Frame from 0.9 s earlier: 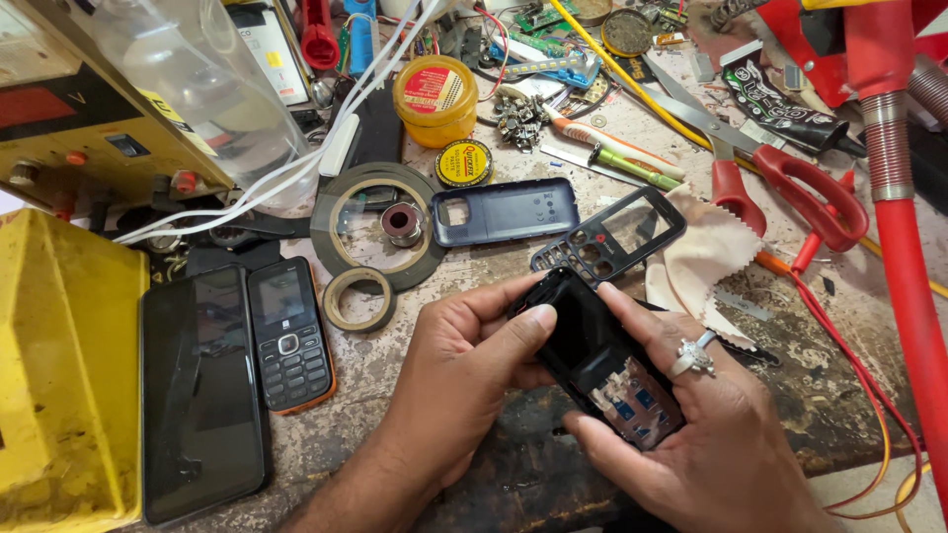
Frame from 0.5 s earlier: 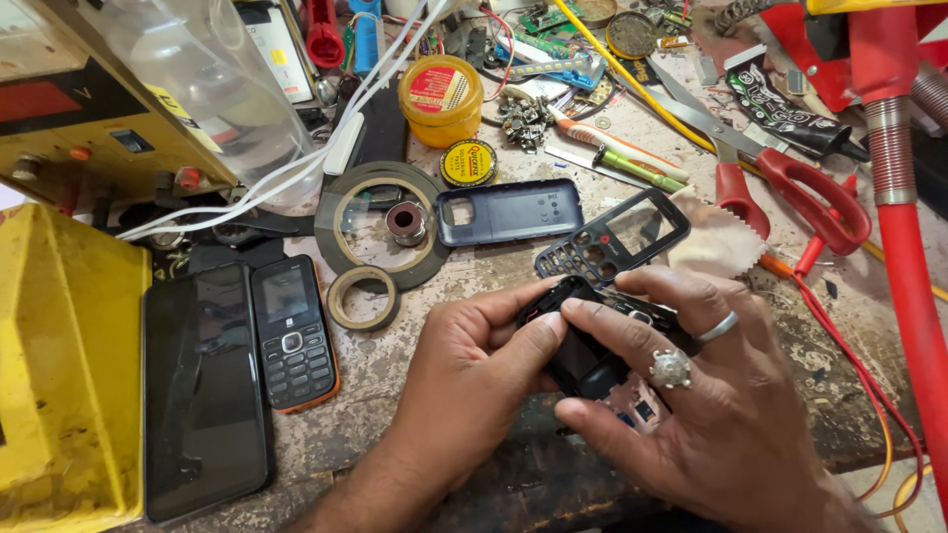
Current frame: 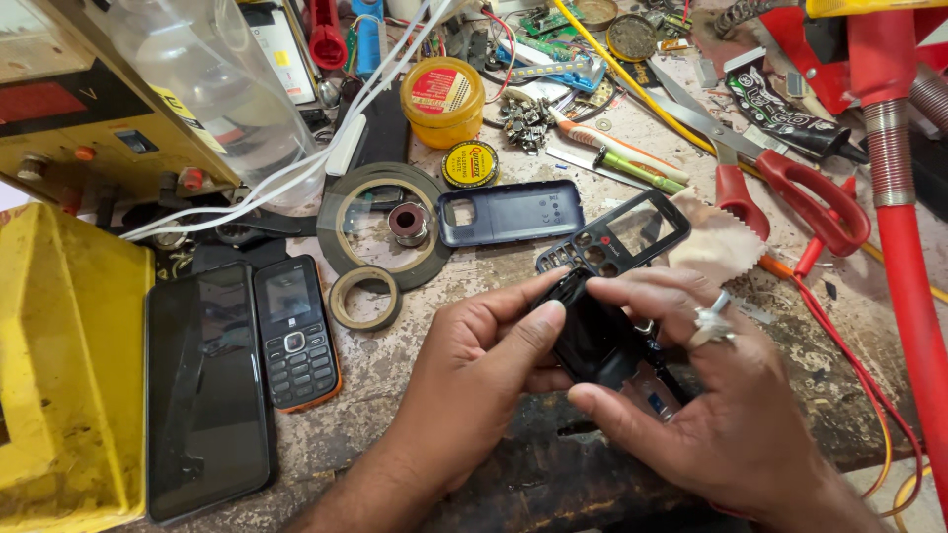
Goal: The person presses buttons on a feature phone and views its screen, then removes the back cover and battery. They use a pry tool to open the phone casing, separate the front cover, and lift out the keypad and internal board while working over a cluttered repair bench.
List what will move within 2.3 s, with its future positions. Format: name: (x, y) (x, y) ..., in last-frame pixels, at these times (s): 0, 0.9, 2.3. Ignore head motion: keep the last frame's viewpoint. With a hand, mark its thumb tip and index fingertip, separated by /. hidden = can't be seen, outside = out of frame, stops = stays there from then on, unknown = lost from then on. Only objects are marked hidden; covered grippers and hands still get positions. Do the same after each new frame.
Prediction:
right hand: (584, 396)/(602, 292) (580, 390)/(586, 308) (576, 401)/(575, 322)

